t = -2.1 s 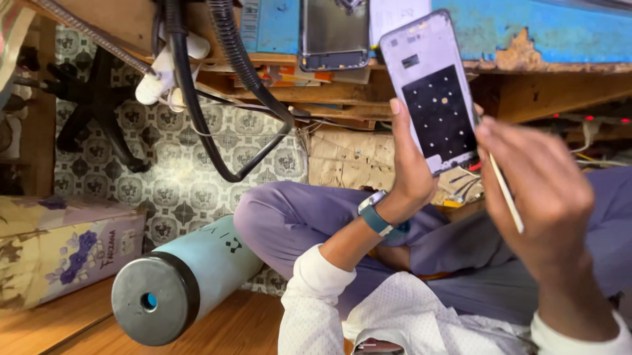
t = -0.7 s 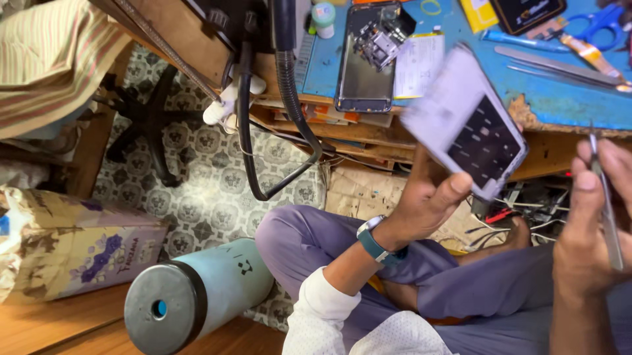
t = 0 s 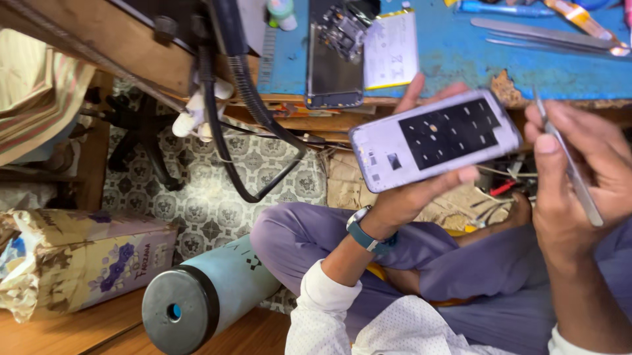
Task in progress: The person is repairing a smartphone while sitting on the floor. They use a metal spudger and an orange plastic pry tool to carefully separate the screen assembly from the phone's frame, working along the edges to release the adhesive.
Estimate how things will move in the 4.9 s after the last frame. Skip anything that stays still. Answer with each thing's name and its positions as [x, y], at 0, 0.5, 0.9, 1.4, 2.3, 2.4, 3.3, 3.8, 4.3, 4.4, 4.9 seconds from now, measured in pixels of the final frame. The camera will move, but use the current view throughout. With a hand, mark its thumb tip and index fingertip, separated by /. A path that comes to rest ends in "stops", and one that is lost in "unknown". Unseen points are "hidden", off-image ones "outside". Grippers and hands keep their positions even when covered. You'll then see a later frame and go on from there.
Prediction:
white phone frame with black dotted panel: [436, 140] [402, 146] [403, 140] [403, 140] [407, 140] [407, 136] [402, 136] [406, 138] [405, 131] stops
thin metal scalpel-like spudger: [566, 158] [512, 168] [498, 174] [483, 183] [512, 162] [537, 145] [548, 122] [487, 130] [506, 110] [536, 95] [556, 90]
left hand: [466, 173]/[414, 83] [419, 146]/[391, 112] [421, 142]/[393, 112] [421, 141]/[396, 111] [421, 142]/[396, 112] [421, 140]/[399, 112] [416, 139]/[399, 112] [421, 139]/[403, 110] [420, 134]/[413, 119] [416, 132]/[410, 118] [415, 136]/[408, 115]
right hand: [542, 131]/[549, 112] [495, 140]/[496, 126] [481, 143]/[478, 127] [469, 153]/[468, 133] [486, 129]/[476, 114] [496, 124]/[482, 110] [498, 117]/[467, 106] [464, 127]/[431, 113] [482, 111]/[451, 102] [507, 103]/[479, 96] [535, 100]/[505, 93]

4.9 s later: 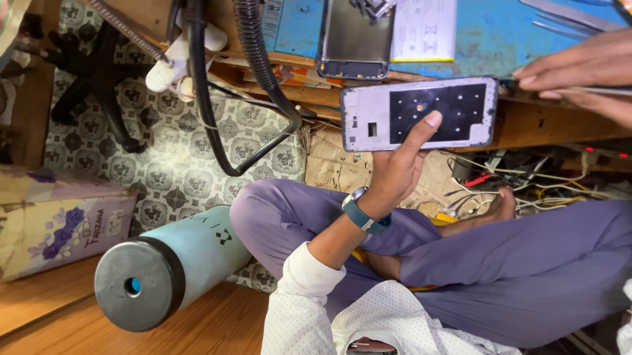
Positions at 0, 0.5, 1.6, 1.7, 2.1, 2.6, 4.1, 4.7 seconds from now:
white phone frame with black dotted panel: [419, 114] [422, 115] [422, 114] [420, 116] [418, 116] [454, 104] [448, 90] [447, 92]
thin metal scalpel-like spudger: [583, 90] [570, 81] [590, 66] [571, 69] [586, 107] [601, 169] [504, 207] [490, 169]
left hand: [431, 122]/[426, 98] [434, 123]/[426, 100] [433, 122]/[423, 96] [431, 122]/[421, 94] [432, 122]/[424, 100] [469, 130]/[429, 84] [459, 87]/[393, 28] [458, 92]/[392, 30]
right hand: [558, 99]/[529, 88] [556, 96]/[523, 85] [547, 86]/[520, 77] [542, 87]/[517, 79] [536, 99]/[522, 90] [577, 147]/[578, 131] [496, 157]/[496, 144] [485, 119]/[486, 104]

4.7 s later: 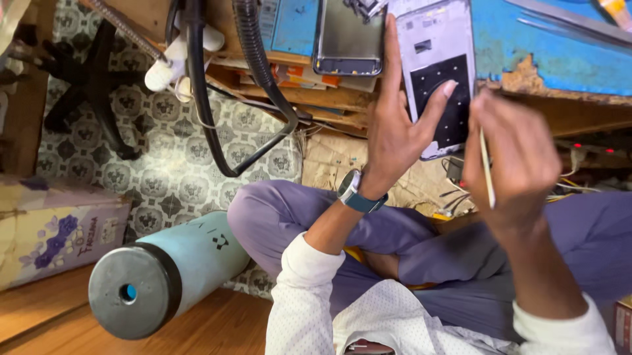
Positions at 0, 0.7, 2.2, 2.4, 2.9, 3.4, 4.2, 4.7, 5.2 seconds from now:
white phone frame with black dotted panel: [437, 79] [436, 80] [435, 79] [432, 76] [434, 81] [443, 96] [441, 87] stops
thin metal scalpel-like spudger: [484, 153] [493, 159] [466, 150] [461, 115] [471, 115] [539, 87] [529, 118] [493, 119] [469, 113]
left hand: [449, 79]/[380, 19] [446, 88]/[378, 30] [448, 89]/[378, 34] [446, 90]/[378, 36] [447, 94]/[381, 39] [448, 108]/[400, 33] [450, 102]/[392, 36] stops
right hand: [477, 104]/[477, 87] [483, 121]/[485, 107] [470, 102]/[470, 79] [465, 95]/[465, 69] [467, 68]/[466, 45] [517, 56]/[509, 44] [504, 79]/[503, 57] [482, 73]/[486, 57] [469, 75]/[473, 52]

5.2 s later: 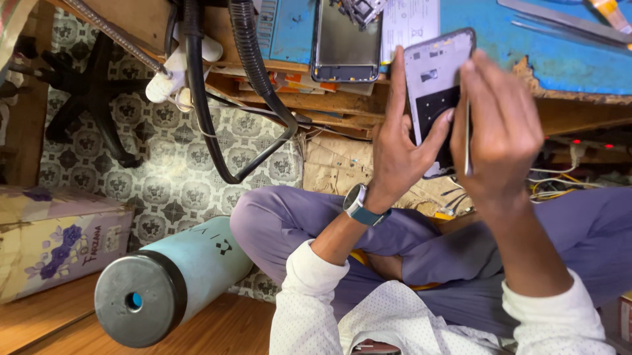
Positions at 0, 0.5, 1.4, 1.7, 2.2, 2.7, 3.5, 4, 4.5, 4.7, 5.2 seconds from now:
white phone frame with black dotted panel: [440, 101] [435, 103] [442, 107] [440, 111] [437, 110] [436, 112] [440, 116] [441, 115] [437, 115] stops
thin metal scalpel-like spudger: [468, 126] [464, 128] [579, 58] [498, 33] [502, 48] stops
orange plastic brush-like tool: hidden hidden hidden hidden hidden hidden [482, 100] [492, 89] [485, 82] [472, 81] [487, 138]
left hand: [450, 115]/[392, 54] [447, 116]/[387, 58] [452, 118]/[392, 57] [448, 120]/[388, 59] [446, 116]/[386, 53] [443, 117]/[382, 51] [447, 116]/[385, 52] [449, 118]/[388, 54] [445, 123]/[385, 64] [448, 124]/[386, 64] [441, 127]/[386, 71]
right hand: [468, 90]/[471, 69] [468, 91]/[469, 70] [512, 72]/[510, 58] [559, 64]/[559, 49] unknown

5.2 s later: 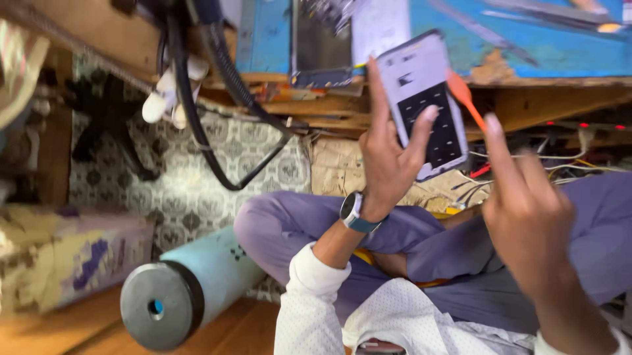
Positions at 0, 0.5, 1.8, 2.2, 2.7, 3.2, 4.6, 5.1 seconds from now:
orange plastic brush-like tool: [477, 118] [489, 180] [481, 186] [478, 182] [454, 68] [458, 92] [510, 14] [468, 54]
left hand: [429, 111]/[366, 61] [427, 107]/[363, 70] [429, 99]/[362, 57] [428, 98]/[363, 53] [426, 107]/[364, 58] [423, 105]/[355, 59] [383, 104]/[442, 87] [379, 101]/[440, 88]
right hand: [507, 179]/[493, 122] [518, 218]/[514, 185] [515, 235]/[494, 187] [505, 228]/[491, 183] [476, 131]/[469, 82] [488, 151]/[475, 101] [470, 51]/[491, 33] [481, 115]/[476, 63]

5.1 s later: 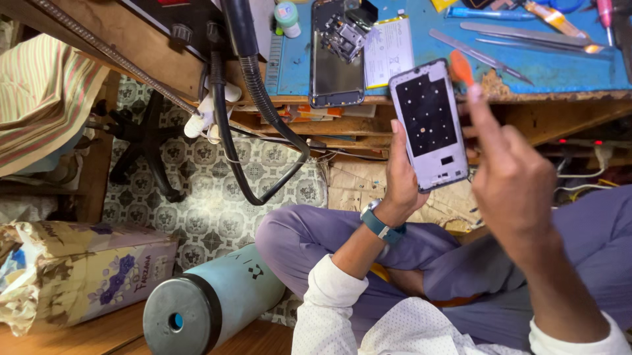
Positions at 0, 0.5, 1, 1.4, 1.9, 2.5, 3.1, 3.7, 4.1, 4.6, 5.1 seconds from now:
white phone frame with black dotted panel: [429, 125] [424, 124] [431, 138] [430, 136] [429, 133] [429, 134] [430, 136] [426, 135] [431, 138] [425, 132] [426, 133]
thin metal scalpel-like spudger: [480, 56] [480, 56] [480, 56] [453, 55] [469, 115] [509, 106] [525, 110] [505, 106] [523, 108] [470, 141] [489, 125]
orange plastic brush-like tool: [469, 83] [453, 117] [514, 65] [495, 34] hidden hidden hidden hidden hidden hidden hidden
left hand: [391, 123]/[447, 112] [391, 122]/[454, 111] [389, 131]/[455, 124] [393, 130]/[458, 129] [391, 124]/[457, 132] [391, 122]/[453, 125] [392, 121]/[455, 130] [387, 121]/[452, 132] [392, 124]/[455, 132] [386, 120]/[450, 128] [389, 116]/[445, 123]
right hand: [484, 135]/[476, 90] [491, 181]/[455, 127] [525, 75]/[518, 59] [503, 61]/[508, 47] [480, 82]/[477, 74] [489, 93]/[478, 83] [501, 101]/[474, 84] [498, 101]/[471, 85] [506, 106]/[472, 85] [471, 105]/[453, 90] [494, 98]/[471, 84]

